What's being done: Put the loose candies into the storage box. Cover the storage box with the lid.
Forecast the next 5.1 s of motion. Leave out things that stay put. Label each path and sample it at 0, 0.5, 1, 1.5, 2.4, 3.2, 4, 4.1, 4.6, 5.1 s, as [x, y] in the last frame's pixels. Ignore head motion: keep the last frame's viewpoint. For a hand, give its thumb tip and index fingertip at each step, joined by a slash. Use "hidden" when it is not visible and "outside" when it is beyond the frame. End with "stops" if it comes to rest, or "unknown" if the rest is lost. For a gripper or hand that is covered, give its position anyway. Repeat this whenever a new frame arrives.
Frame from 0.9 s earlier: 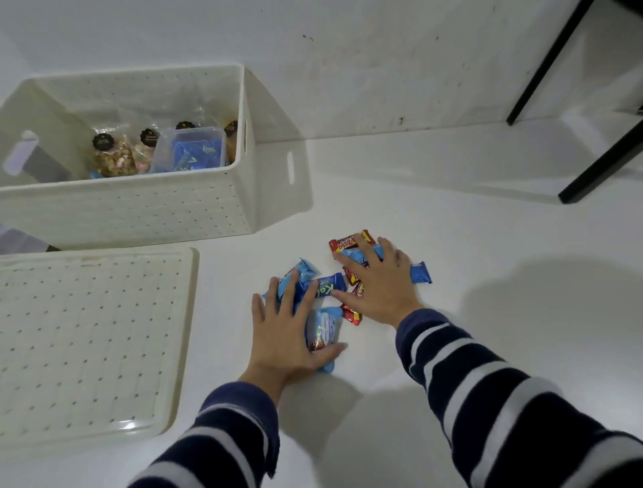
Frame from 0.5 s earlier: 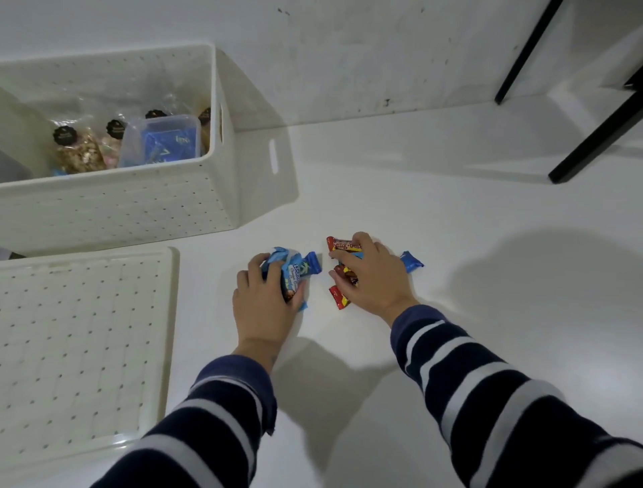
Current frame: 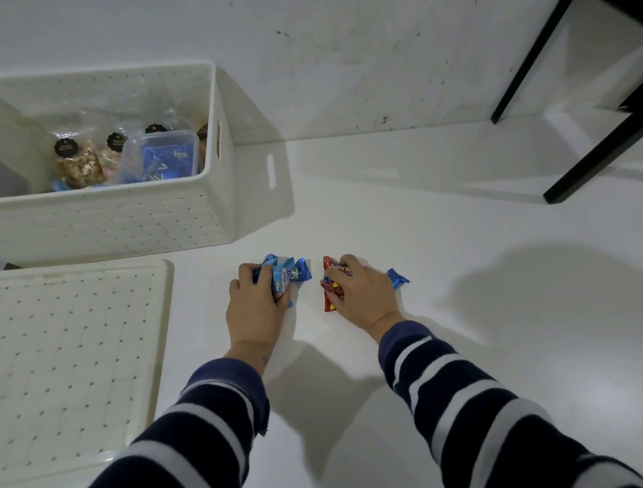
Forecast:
bunch of blue wrapped candies: [282, 276] [279, 280] [270, 213] outside [17, 197] hidden hidden hidden hidden hidden
bunch of red and blue wrapped candies: [345, 281] [339, 283] [350, 196] outside [35, 183] hidden hidden hidden hidden hidden
white perforated box lid: [58, 367] [58, 367] [58, 367] [58, 367] [58, 367] [58, 367] [16, 382] outside outside [106, 143]
left hand: [289, 283]/[270, 272] [279, 285]/[264, 277] [275, 219]/[257, 206] outside [4, 165]/outside outside outside outside outside outside
right hand: [329, 293]/[332, 282] [340, 305]/[334, 288] [330, 199]/[340, 194] outside outside/[43, 156] [36, 393]/[93, 350] [23, 449]/[94, 377] outside/[64, 359] outside/[100, 103] [128, 136]/[188, 109]

